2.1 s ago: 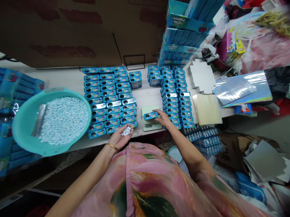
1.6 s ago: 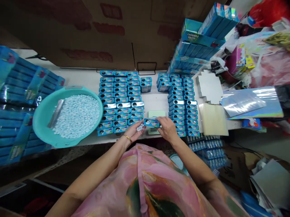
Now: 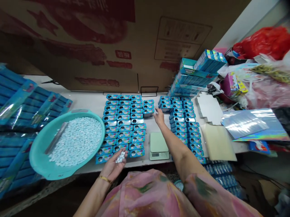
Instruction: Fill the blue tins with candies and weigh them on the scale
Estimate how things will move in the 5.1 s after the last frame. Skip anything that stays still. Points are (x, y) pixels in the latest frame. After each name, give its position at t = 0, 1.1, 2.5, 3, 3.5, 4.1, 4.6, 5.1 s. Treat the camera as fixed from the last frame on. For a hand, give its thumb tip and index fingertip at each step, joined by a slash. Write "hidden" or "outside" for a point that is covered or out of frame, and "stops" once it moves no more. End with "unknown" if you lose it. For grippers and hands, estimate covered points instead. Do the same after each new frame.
blue candy tin: (166, 106) (166, 106) (166, 106) (166, 106) (166, 106) (166, 106) (166, 106) (162, 140)
handful of white candies: (121, 157) hidden (162, 149) (162, 139) hidden hidden hidden hidden
right hand: (154, 113)/(154, 108) (172, 147)/(170, 142) (164, 142)/(163, 143) (165, 134)/(163, 135) (168, 134)/(164, 134) (157, 163)/(158, 164) (173, 149)/(174, 145) (166, 146)/(168, 136)

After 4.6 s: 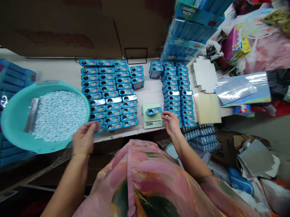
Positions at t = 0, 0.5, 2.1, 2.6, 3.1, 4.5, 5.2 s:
blue candy tin: (154, 111) (154, 111) (153, 113) (155, 113) (153, 113) (138, 85) (139, 86)
blue candy tin: (157, 68) (157, 68) (157, 68) (157, 68) (157, 68) (157, 68) (157, 86)
handful of white candies: hidden hidden (128, 127) (125, 125) (121, 123) (113, 128) (110, 132)
left hand: (95, 124)/(96, 122) (89, 119)/(87, 116) (125, 121)/(128, 121) unknown
right hand: (165, 115)/(165, 112) (158, 114)/(159, 105) (152, 121)/(149, 114) (162, 116)/(163, 108) (154, 116)/(153, 108) (141, 90)/(139, 81) (159, 89)/(157, 88)

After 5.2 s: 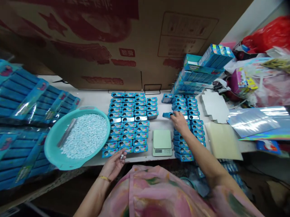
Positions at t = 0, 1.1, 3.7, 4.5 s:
blue candy tin: (168, 115) (166, 140) stops
handful of white candies: (123, 157) hidden (88, 140) (151, 145)
left hand: (122, 153)/(125, 149) (136, 155)/(136, 151) (88, 137)/(91, 140) (153, 140)/(156, 139)
right hand: (170, 118)/(169, 117) (178, 140)/(175, 137) (151, 161)/(148, 159) (154, 146)/(151, 143)

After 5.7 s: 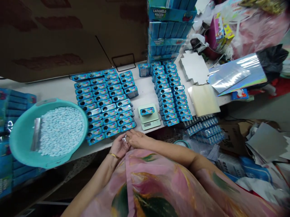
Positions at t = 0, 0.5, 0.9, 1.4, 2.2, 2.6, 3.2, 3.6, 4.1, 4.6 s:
handful of white candies: (125, 139) (130, 134) (135, 120) (133, 128) (127, 139) (129, 135) (129, 136) hidden hidden hidden
left hand: (127, 134)/(127, 133) (131, 129)/(132, 127) (134, 116)/(137, 114) (132, 125)/(135, 121) (129, 133)/(132, 132) (128, 131)/(133, 129) (128, 131)/(133, 129) (129, 133)/(136, 130) (131, 132)/(136, 130) (130, 129)/(136, 127)

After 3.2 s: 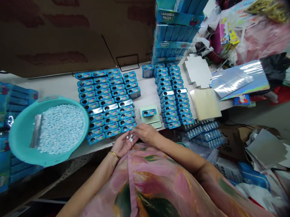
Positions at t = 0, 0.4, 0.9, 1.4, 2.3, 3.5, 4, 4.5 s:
blue candy tin: (149, 113) (149, 113) (149, 113) (149, 113) (147, 112) (135, 96) stops
blue candy tin: (148, 69) (148, 69) (148, 69) (148, 69) (148, 69) (148, 92) (148, 113) (148, 113)
handful of white candies: (130, 137) hidden hidden hidden (127, 134) (117, 136) (120, 135) hidden
left hand: (130, 132)/(135, 130) (130, 134)/(137, 132) (133, 133)/(138, 132) (131, 130)/(137, 128) (126, 130)/(129, 128) (117, 132)/(120, 130) (119, 133)/(122, 129) (129, 127)/(129, 123)
right hand: (138, 132)/(134, 129) (132, 144)/(129, 143) (135, 137)/(133, 138) (148, 111)/(146, 112) (152, 114)/(148, 107) (154, 95)/(151, 87) (157, 112)/(155, 106) (163, 113)/(160, 110)

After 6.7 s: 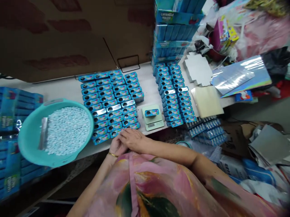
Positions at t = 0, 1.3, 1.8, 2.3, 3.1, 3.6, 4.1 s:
handful of white candies: hidden (135, 121) (139, 123) (132, 129) (133, 130) (135, 131) (121, 137)
left hand: (121, 131)/(125, 128) (135, 118)/(136, 116) (139, 118)/(141, 116) (133, 125)/(135, 121) (141, 133)/(143, 127) (136, 130)/(138, 124) (122, 134)/(123, 129)
right hand: (123, 141)/(120, 139) (151, 112)/(149, 112) (148, 115)/(145, 115) (159, 109)/(156, 108) (142, 132)/(141, 131) (152, 112)/(149, 110) (156, 116)/(154, 107)

